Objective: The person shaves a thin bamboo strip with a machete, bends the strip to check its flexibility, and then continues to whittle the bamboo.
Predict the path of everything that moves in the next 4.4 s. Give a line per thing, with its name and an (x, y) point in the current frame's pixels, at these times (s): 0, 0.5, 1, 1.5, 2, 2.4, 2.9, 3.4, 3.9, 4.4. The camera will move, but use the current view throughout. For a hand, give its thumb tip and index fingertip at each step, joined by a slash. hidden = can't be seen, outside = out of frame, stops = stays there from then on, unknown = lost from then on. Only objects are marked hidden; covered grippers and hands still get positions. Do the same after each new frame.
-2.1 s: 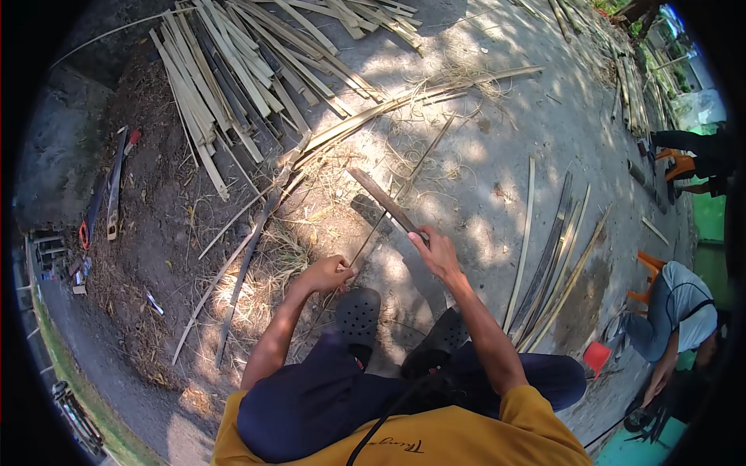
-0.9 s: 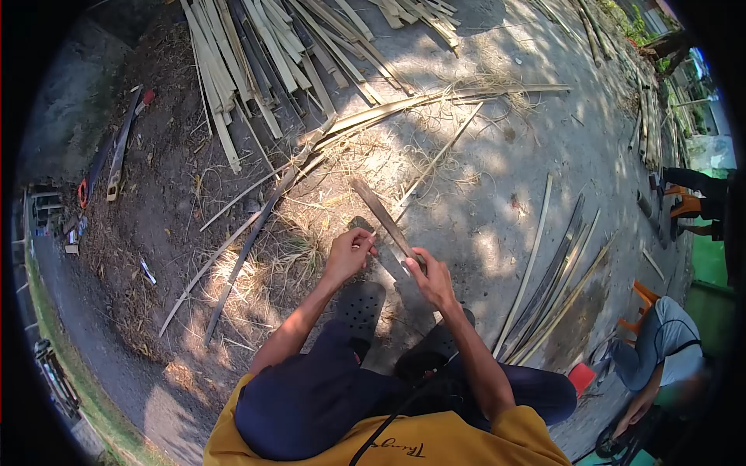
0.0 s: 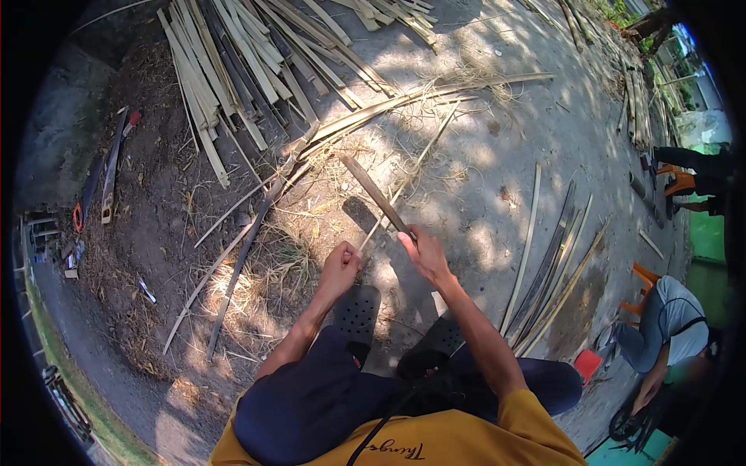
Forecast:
machete with wooden handle: (386, 207) (373, 239) (387, 218) (499, 174) (471, 186) (497, 198) (585, 218) (574, 220) (562, 223) (539, 229)
thin bamboo strip: (368, 236) (363, 249) (361, 250) (314, 268) (322, 234) (182, 194) (355, 260) (318, 209) (260, 177) (121, 194)
left hand: (361, 249)/(357, 253) (352, 260)/(348, 265) (349, 264)/(345, 268) (298, 306)/(299, 308) (310, 252)/(308, 254) (169, 211)/(168, 201) (330, 263)/(333, 257) (283, 229)/(282, 222) (232, 198)/(231, 198) (116, 199)/(117, 200)
right hand: (401, 229)/(409, 223) (387, 254)/(397, 244) (407, 241)/(416, 231) (496, 192)/(497, 195) (480, 218)/(479, 209) (512, 222)/(521, 202) (587, 255)/(582, 243) (580, 258)/(577, 246) (572, 262)/(570, 247) (556, 262)/(557, 242)

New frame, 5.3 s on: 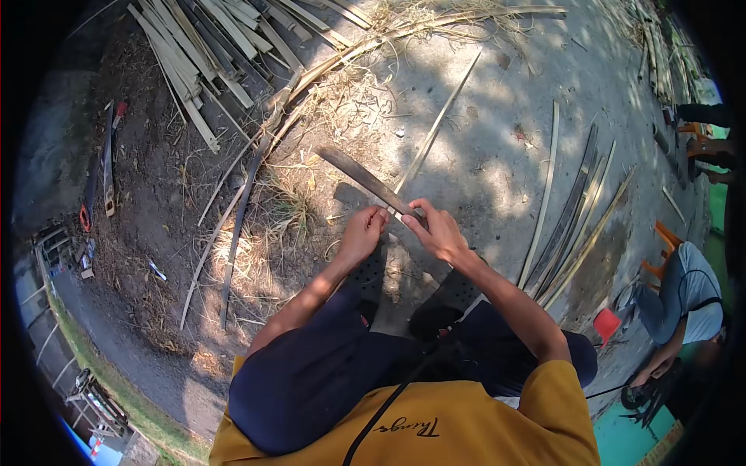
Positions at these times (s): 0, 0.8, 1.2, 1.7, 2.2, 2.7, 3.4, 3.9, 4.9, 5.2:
machete with wooden handle: (384, 193) (385, 171) (374, 182) (389, 167) (398, 156) (368, 187) (366, 191) (356, 198) (372, 180) (362, 193)
thin bamboo strip: (390, 200) (382, 205) (377, 206) (369, 207) (367, 215) (368, 207) (365, 212) (361, 209) (365, 200) (370, 207)
left hand: (384, 207)/(386, 218) (377, 210)/(379, 222) (373, 210)/(375, 223) (360, 217)/(361, 233) (356, 228)/(357, 241) (367, 204)/(365, 219) (360, 209)/(359, 224) (356, 207)/(356, 222) (360, 204)/(364, 215) (368, 206)/(371, 219)
right hand: (403, 217)/(415, 205) (400, 199)/(415, 190) (394, 205)/(409, 196) (404, 191)/(417, 182) (419, 185)/(432, 180) (393, 217)/(404, 205) (392, 210)/(404, 197) (380, 214)/(393, 196) (400, 205)/(413, 194) (386, 215)/(401, 204)

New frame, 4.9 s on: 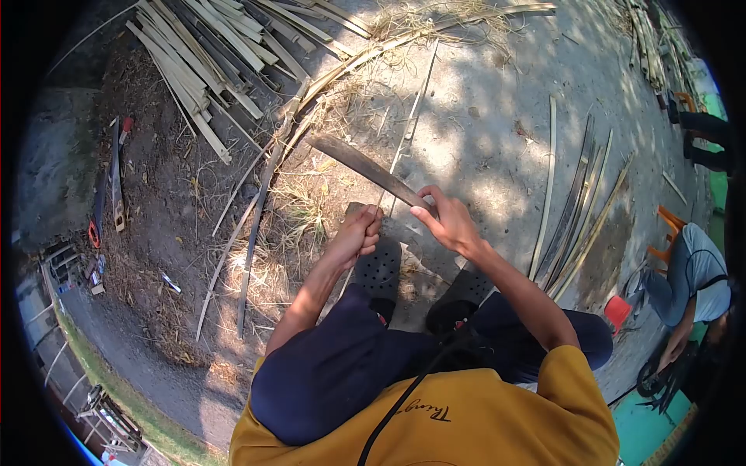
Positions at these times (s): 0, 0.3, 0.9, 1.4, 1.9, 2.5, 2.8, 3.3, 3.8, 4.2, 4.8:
machete with wooden handle: (386, 181) (377, 194) (374, 181) (393, 154) (411, 136) (455, 110) (407, 167) (399, 177) (412, 169) (388, 187) (383, 189)
thin bamboo strip: (380, 200) (385, 207) (380, 204) (380, 206) (381, 199) (365, 207) (373, 201) (375, 198) (373, 195) (376, 191) (381, 192)
left hand: (375, 204)/(380, 214) (383, 206)/(387, 218) (375, 205)/(378, 219) (373, 215)/(374, 230) (370, 219)/(371, 235) (355, 230)/(359, 240) (374, 210)/(381, 220) (375, 197)/(382, 204) (376, 193)/(382, 199) (375, 191)/(377, 198) (376, 196)/(378, 209)
right hand: (414, 203)/(425, 192) (400, 213)/(413, 203) (393, 204)/(409, 197) (407, 183)/(420, 175) (429, 160)/(439, 160) (462, 133)/(462, 142) (432, 188)/(441, 184) (417, 200)/(426, 194) (429, 195)/(437, 190) (407, 209)/(421, 197) (402, 203)/(417, 194)

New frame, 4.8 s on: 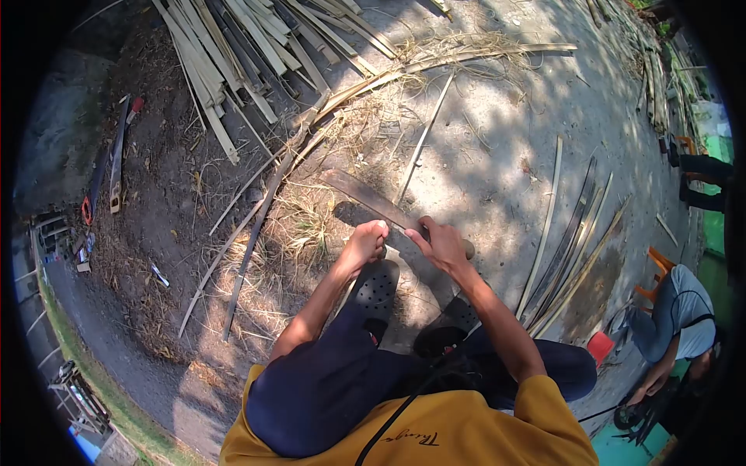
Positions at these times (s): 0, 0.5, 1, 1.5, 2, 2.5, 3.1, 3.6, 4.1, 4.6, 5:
machete with wooden handle: (390, 212) (392, 202) (385, 203) (401, 187) (415, 170) (392, 206) (412, 173) (393, 200) (386, 206) (411, 172) (420, 166)
thin bamboo strip: (388, 216) (387, 220) (393, 214) (392, 218) (391, 219) (386, 222) (386, 228) stops
left hand: (383, 219)/(384, 232) (382, 226)/(380, 238) (382, 228)/(380, 240) (377, 237)/(374, 251) (375, 244)/(370, 254) (378, 231)/(378, 249) (375, 245)/(372, 260) (371, 238)/(366, 248) (371, 240)/(366, 247) (368, 244)/(365, 253) (368, 248)/(365, 262)
right hand: (407, 228)/(422, 221) (407, 219)/(416, 218) (406, 219)/(414, 218) (416, 205)/(427, 205) (426, 197)/(435, 199) (409, 226)/(420, 220) (424, 196)/(434, 197) (407, 218)/(418, 210) (406, 224)/(421, 216) (423, 194)/(435, 193) (428, 187)/(437, 187)

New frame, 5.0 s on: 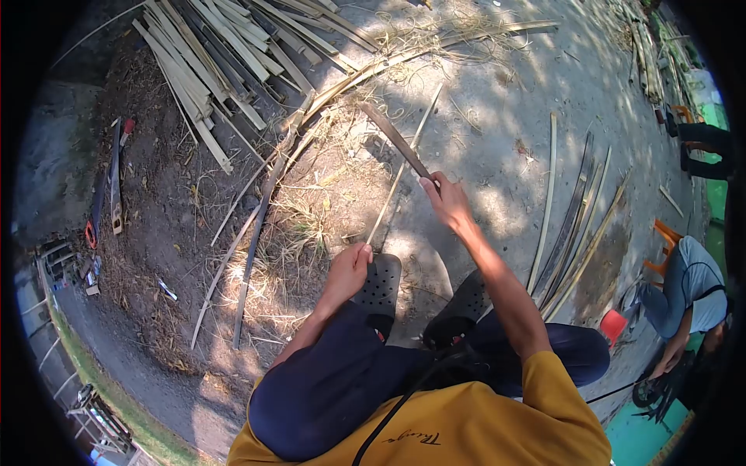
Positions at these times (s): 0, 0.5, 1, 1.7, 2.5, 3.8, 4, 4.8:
machete with wooden handle: (410, 156) (402, 165) (396, 177) (393, 191) (413, 161) (519, 100) (526, 106) (489, 174)
thin bamboo strip: (377, 223) (381, 217) (379, 218) (380, 226) (379, 219) (320, 237) (225, 220) (325, 127)
left hand: (365, 243)/(364, 258) (372, 236)/(371, 253) (371, 234)/(370, 251) (371, 243)/(371, 261) (366, 244)/(364, 248) (268, 285)/(263, 287) (202, 233)/(192, 239) (352, 115)/(346, 108)
right hand: (420, 176)/(431, 176) (419, 191)/(430, 193) (416, 199)/(426, 194) (415, 207)/(424, 203) (431, 175)/(444, 171) (533, 119)/(540, 124) (546, 121)/(559, 120) (495, 199)/(509, 192)

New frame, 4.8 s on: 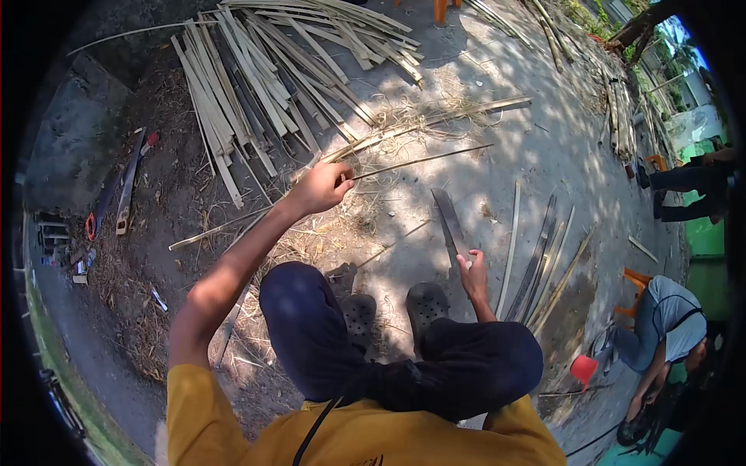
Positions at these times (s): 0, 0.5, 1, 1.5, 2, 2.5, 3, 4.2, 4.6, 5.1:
thin bamboo strip: (332, 184) (345, 205) (339, 219) (311, 211) (398, 143) (451, 137) (450, 145) (399, 139) (405, 140) (375, 136)
left hand: (352, 178)/(348, 172) (351, 206)/(345, 202) (348, 217)/(345, 215) (334, 206)/(330, 204) (382, 136)/(380, 137) (475, 121)/(473, 110) (463, 150)/(458, 147) (402, 131)/(406, 135) (409, 134)/(410, 140) (372, 122)/(376, 124)
right hand: (459, 253)/(472, 248) (473, 183)/(473, 174) (408, 176)/(411, 182) (476, 161)/(478, 145) (462, 184)/(455, 166) (486, 165)/(475, 164) (478, 173)/(462, 174) (476, 210)/(472, 214) (504, 190)/(498, 190) (489, 173)/(486, 171)

